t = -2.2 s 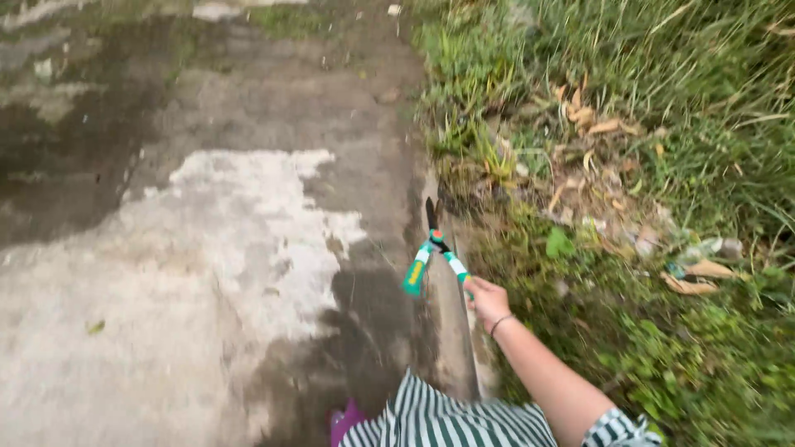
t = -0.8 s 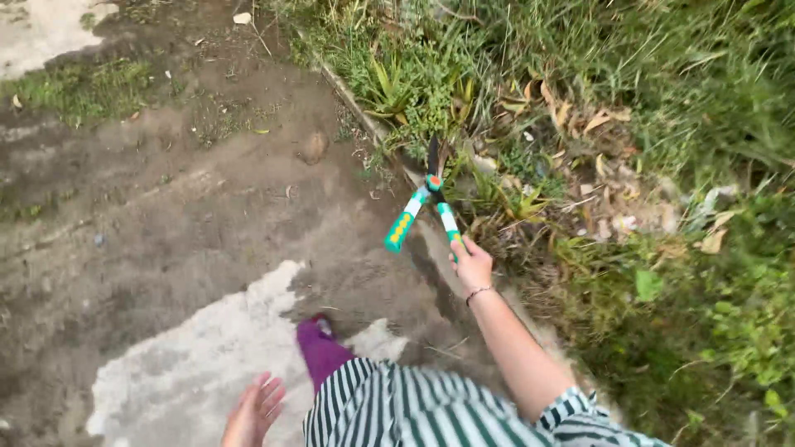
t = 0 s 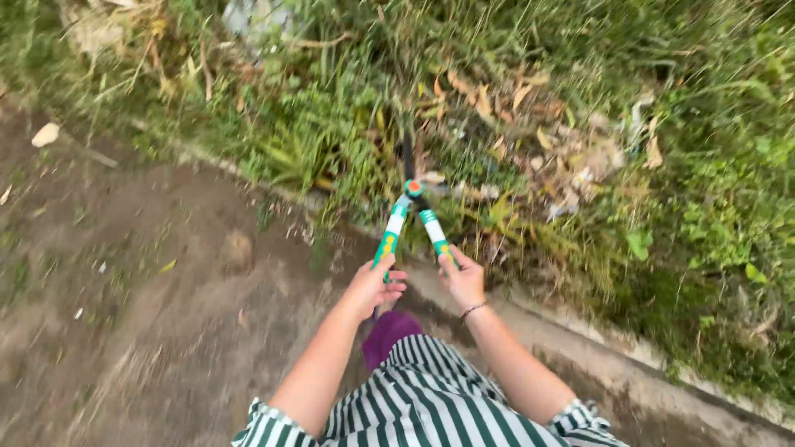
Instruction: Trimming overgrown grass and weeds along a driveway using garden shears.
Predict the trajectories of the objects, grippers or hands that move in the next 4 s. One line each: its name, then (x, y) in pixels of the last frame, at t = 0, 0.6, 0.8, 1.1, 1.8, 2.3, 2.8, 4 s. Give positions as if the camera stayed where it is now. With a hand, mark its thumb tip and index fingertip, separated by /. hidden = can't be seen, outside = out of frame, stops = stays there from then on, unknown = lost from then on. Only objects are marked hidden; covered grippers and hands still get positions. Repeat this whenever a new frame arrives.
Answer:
green and white garden shears: (412, 190) (412, 109) (414, 95) (412, 69) (418, 59) (419, 35) (440, 55) (437, 23)
left hand: (383, 253)/(391, 260) (374, 125)/(368, 144) (380, 103)/(372, 120) (396, 96)/(394, 108) (376, 72)/(376, 84) (388, 60)/(385, 71) (418, 76)/(411, 86) (420, 53)/(411, 64)
right hand: (443, 257)/(447, 244) (449, 156)/(451, 153) (439, 137)/(442, 136) (415, 112)/(419, 112) (437, 101)/(441, 103) (421, 78)/(428, 81) (439, 103)/(442, 108) (440, 70)/(440, 75)

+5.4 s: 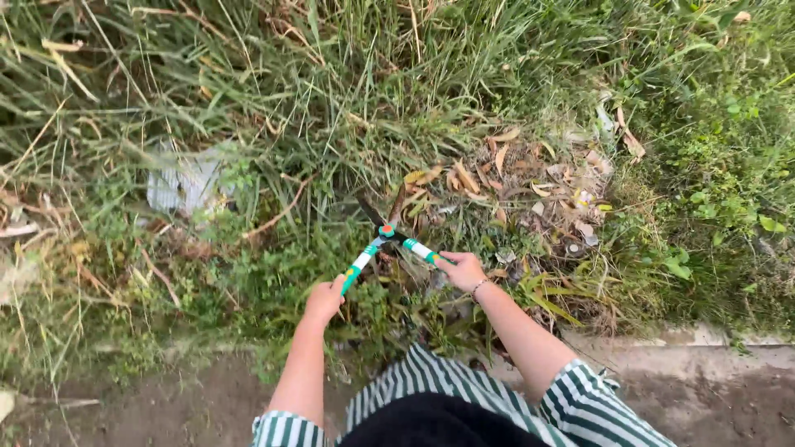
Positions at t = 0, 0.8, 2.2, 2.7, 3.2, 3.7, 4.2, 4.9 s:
green and white garden shears: (386, 231) (363, 157) (417, 266) (422, 258) (468, 314) (517, 398) outside outside
left hand: (342, 273)/(341, 295) (359, 208)/(362, 223) (364, 286)/(360, 304) (381, 290)/(380, 307) (421, 380)/(418, 385) outside outside outside
right hand: (435, 259)/(437, 249) (394, 205)/(400, 208) (468, 285)/(463, 283) (471, 296)/(471, 291) (527, 370)/(524, 369) outside outside outside

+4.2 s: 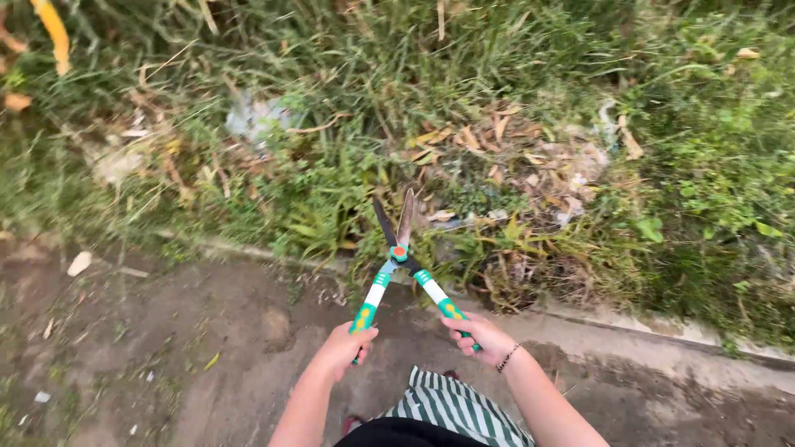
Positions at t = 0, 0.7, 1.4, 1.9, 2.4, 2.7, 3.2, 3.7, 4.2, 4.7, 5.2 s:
green and white garden shears: (399, 253) (274, 308) (254, 337) (252, 273) (226, 212) (237, 180) (245, 105) (253, 100) (258, 93) (257, 87) (241, 76)
left hand: (376, 332)/(366, 341) (264, 399)/(259, 409) (245, 430)/(240, 440) (240, 342)/(234, 353) (213, 271)/(211, 282) (206, 220)/(213, 234) (217, 131)/(218, 145) (231, 118)/(233, 137) (224, 113)/(225, 130) (222, 103)/(225, 119) (215, 98)/(219, 115)
right hand: (447, 321)/(449, 322) (342, 354)/(344, 355) (332, 356)/(332, 365) (314, 292)/(312, 302) (287, 228)/(285, 240) (291, 199)/(290, 208) (280, 123)/(282, 131) (270, 127)/(274, 136) (285, 114)/(286, 119) (280, 103)/(286, 108) (259, 101)/(272, 105)

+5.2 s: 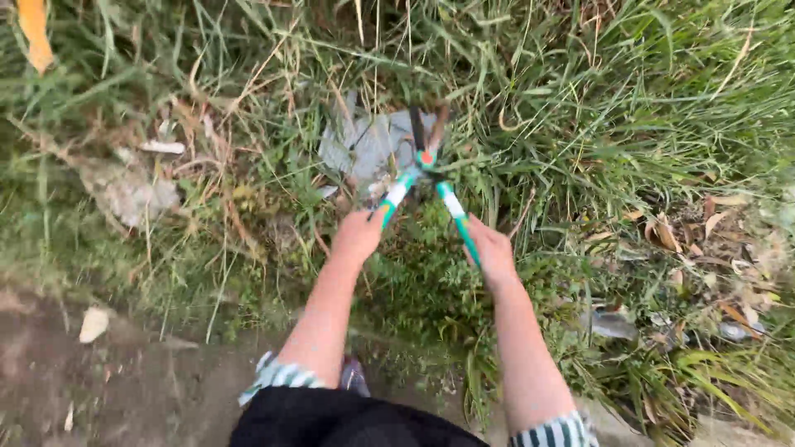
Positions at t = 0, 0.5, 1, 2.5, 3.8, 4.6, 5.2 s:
green and white garden shears: (426, 159) (449, 357) outside outside outside outside outside
left hand: (385, 208)/(378, 224) outside outside outside outside outside outside
right hand: (466, 223)/(470, 215) (523, 420)/(514, 423) outside outside outside outside outside

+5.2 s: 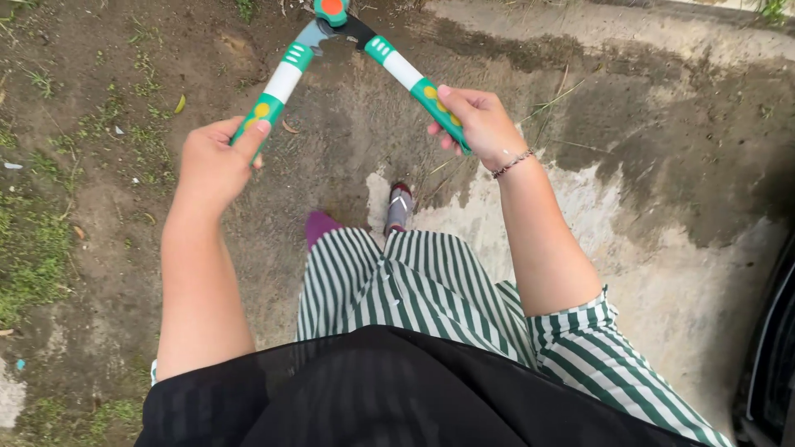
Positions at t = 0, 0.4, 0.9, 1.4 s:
green and white garden shears: (332, 10) (192, 61) (96, 123) (115, 155)
left hand: (266, 126)/(271, 128) (164, 179)/(161, 180) (66, 221)/(67, 225) (80, 247)/(78, 252)
right hand: (442, 88)/(428, 105) (312, 154)/(315, 131) (237, 189)/(242, 152) (258, 206)/(253, 168)

